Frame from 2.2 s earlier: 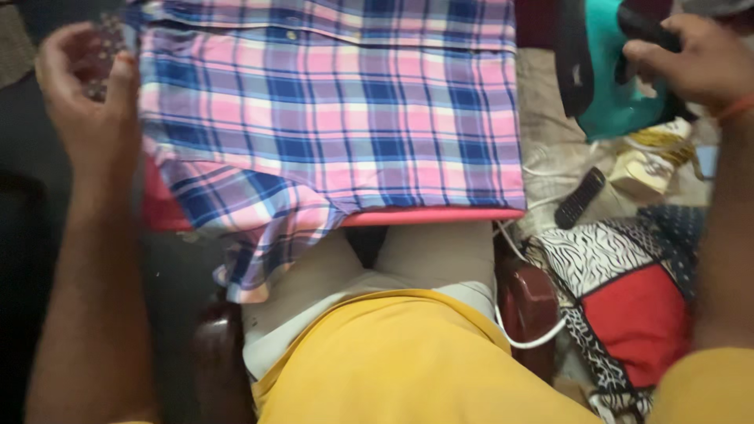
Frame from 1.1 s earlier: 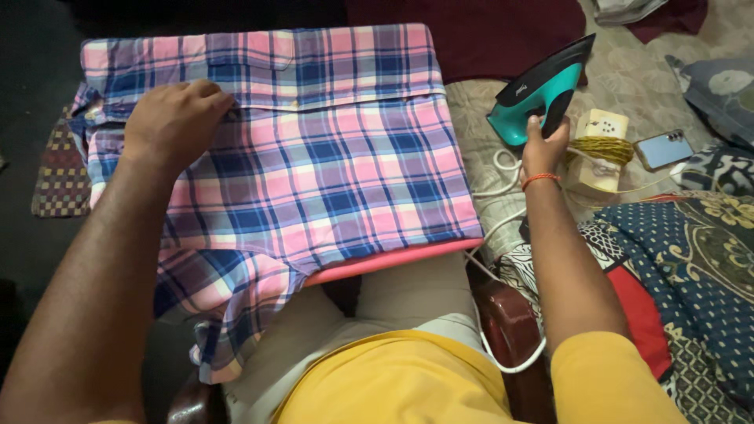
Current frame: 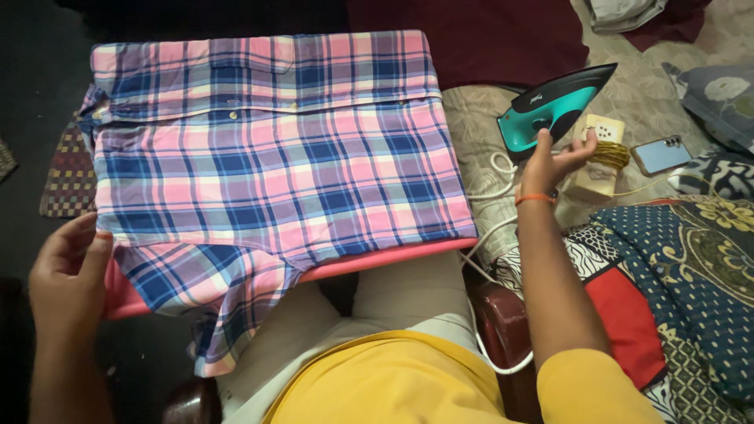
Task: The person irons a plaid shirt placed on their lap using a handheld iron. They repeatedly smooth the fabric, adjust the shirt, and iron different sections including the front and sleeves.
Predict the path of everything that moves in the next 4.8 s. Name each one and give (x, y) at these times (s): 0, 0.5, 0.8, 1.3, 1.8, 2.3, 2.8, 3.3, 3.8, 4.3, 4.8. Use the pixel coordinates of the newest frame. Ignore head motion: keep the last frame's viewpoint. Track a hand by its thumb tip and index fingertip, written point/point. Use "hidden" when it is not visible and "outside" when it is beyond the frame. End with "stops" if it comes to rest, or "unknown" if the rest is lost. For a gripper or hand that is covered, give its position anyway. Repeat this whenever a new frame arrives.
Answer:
pink and blue plaid shirt: (277, 155) (272, 155) (273, 151) (266, 164) (265, 197) (302, 221) (286, 215) (298, 202) (292, 209) (288, 203) (287, 206)
left hand: (104, 236)/(94, 219) (95, 234)/(89, 215) (106, 231)/(78, 198) (62, 262)/(16, 234) outside outside/(126, 386) (143, 280)/(122, 260) (146, 216)/(144, 208) (165, 265)/(156, 248) (131, 237)/(146, 201) (118, 256)/(128, 234)
right hand: (542, 132)/(590, 130) (468, 252)/(469, 191) (461, 233)/(473, 195) (506, 241)/(495, 214) (529, 284)/(514, 264) (555, 332)/(552, 315) (415, 224)/(413, 206) (413, 167)/(414, 164) (406, 184)/(407, 180) (410, 180)/(417, 180) (411, 204)/(412, 197)

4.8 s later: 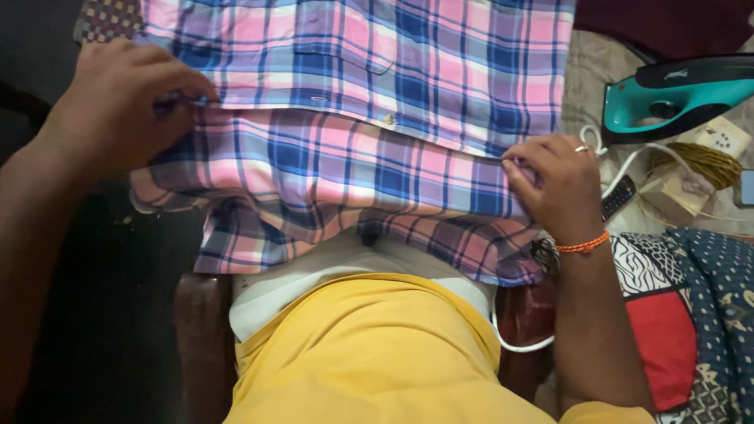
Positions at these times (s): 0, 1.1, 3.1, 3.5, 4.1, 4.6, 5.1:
pink and blue plaid shirt: (359, 124) (349, 124) (352, 105) (354, 109) (353, 114) (355, 120) (354, 120)
left hand: (191, 113)/(205, 92) (301, 116)/(310, 89) unknown
right hand: (506, 166)/(510, 158) (362, 121)/(364, 110) (428, 25)/outside (426, 50)/outside (425, 99)/(461, 19) (404, 137)/(429, 56) (391, 147)/(389, 113)

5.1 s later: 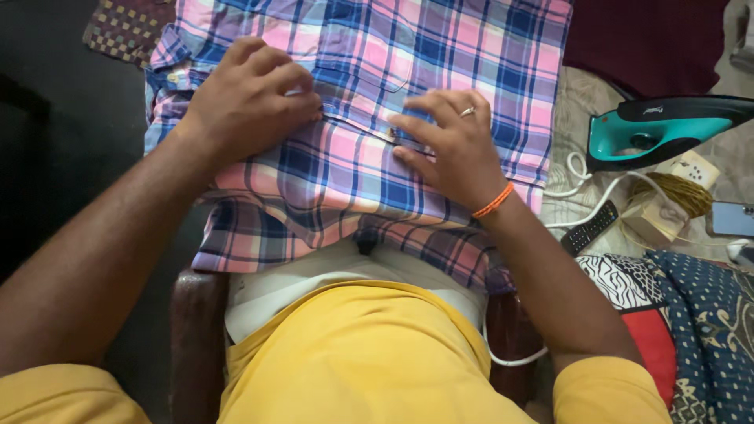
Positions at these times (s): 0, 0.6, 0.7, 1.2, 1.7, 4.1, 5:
teal and black iron: (660, 130) (660, 130) (660, 130) (660, 130) (660, 130) hidden (512, 13)
left hand: (304, 113)/(310, 107) (281, 126)/(307, 111) (284, 127)/(310, 107) (354, 107)/(345, 85) (395, 154)/(393, 82) (398, 216)/(402, 136) (396, 216)/(399, 142)
right hand: (396, 154)/(396, 121) (403, 145)/(407, 143) (402, 150)/(406, 149) (404, 173)/(402, 158) (655, 158)/(701, 165) unknown

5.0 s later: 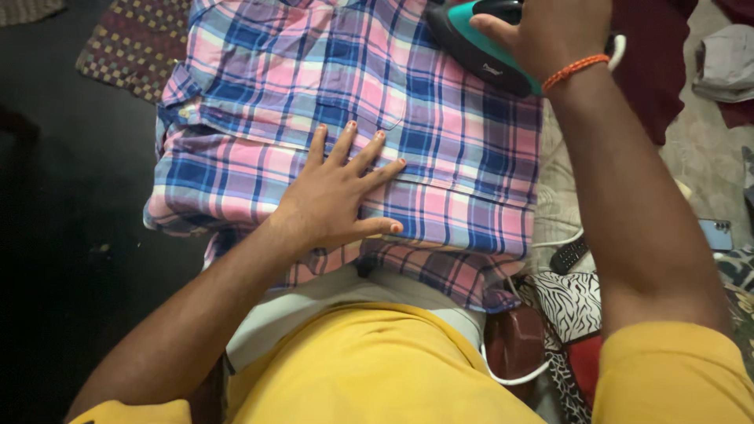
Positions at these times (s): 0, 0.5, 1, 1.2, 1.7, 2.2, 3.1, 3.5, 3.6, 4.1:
teal and black iron: (504, 45) (468, 60) (450, 65) (443, 67) (411, 69) (347, 61) (335, 70) (323, 46) (329, 57) (326, 67)
left hand: (401, 232)/(402, 161) (402, 233)/(406, 157) (374, 205)/(365, 123) (333, 200)/(313, 118) (328, 205)/(304, 125) (330, 200)/(308, 126) (329, 203)/(316, 136) stops
right hand: (479, 25)/(523, 0) (436, 38)/(477, 17) unknown

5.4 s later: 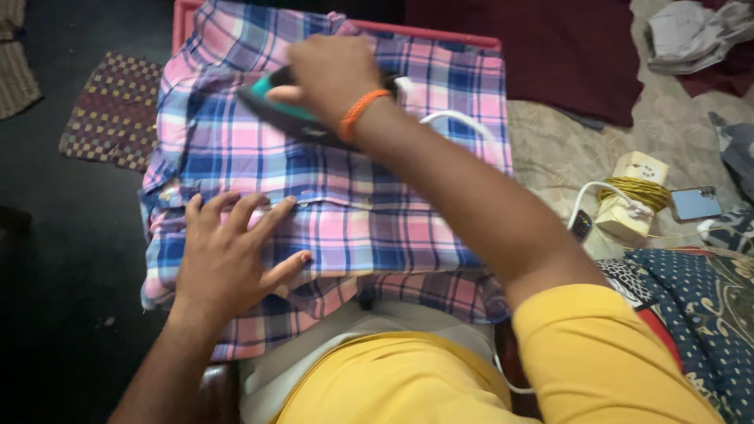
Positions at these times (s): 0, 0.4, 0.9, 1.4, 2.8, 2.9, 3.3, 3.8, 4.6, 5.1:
teal and black iron: (309, 108) (365, 103) (327, 96) (399, 106) (434, 90) (410, 84) (418, 85) (329, 141) (279, 114) (259, 93)
pink and blue plaid shirt: (330, 186) (330, 186) (330, 186) (330, 186) (330, 186) (330, 186) (330, 186) (330, 186) (333, 172) (328, 169)
left hand: (306, 258)/(288, 200) (307, 249)/(288, 193) (300, 257)/(285, 199) (299, 262)/(284, 204) (299, 256)/(282, 202) (299, 256)/(282, 201) (301, 253)/(284, 200) (143, 113)/(123, 93) (138, 89)/(147, 96) (140, 86)/(149, 97)
right hand: (276, 96)/(306, 71) (336, 91)/(373, 69) (299, 87)/(331, 58) (368, 98)/(402, 76) (401, 70)/(436, 51) (381, 69)/(418, 47) (392, 62)/(430, 43) (307, 121)/(335, 99) (265, 101)/(286, 77) (236, 68)/(260, 46)

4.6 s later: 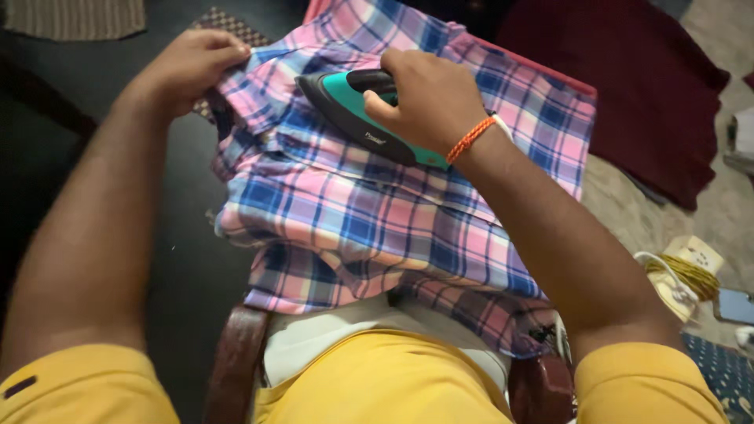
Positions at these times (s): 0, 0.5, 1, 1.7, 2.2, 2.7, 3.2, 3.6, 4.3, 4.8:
teal and black iron: (375, 113) (358, 88) (354, 84) (333, 65) (311, 90) (338, 121) (455, 141) (428, 122) (472, 127) (385, 101)
pink and blue plaid shirt: (395, 179) (392, 175) (393, 180) (388, 173) (390, 177) (384, 182) (397, 189) (397, 189) (415, 183) (402, 184)
left hand: (243, 56)/(248, 64) (247, 54)/(250, 66) (267, 40)/(262, 50) (240, 54)/(240, 75) (228, 66)/(231, 79) (222, 66)/(219, 72) (335, 131)/(326, 81) (348, 156)/(323, 84) (317, 171)/(316, 153) (289, 181)/(303, 169)
right hand: (367, 98)/(391, 81) (346, 61)/(372, 46) (344, 53)/(369, 38) (315, 29)/(342, 16) (292, 59)/(317, 38) (321, 103)/(340, 80) (443, 121)/(466, 109) (414, 105)/(440, 87) (450, 112)/(475, 95) (363, 80)/(392, 57)

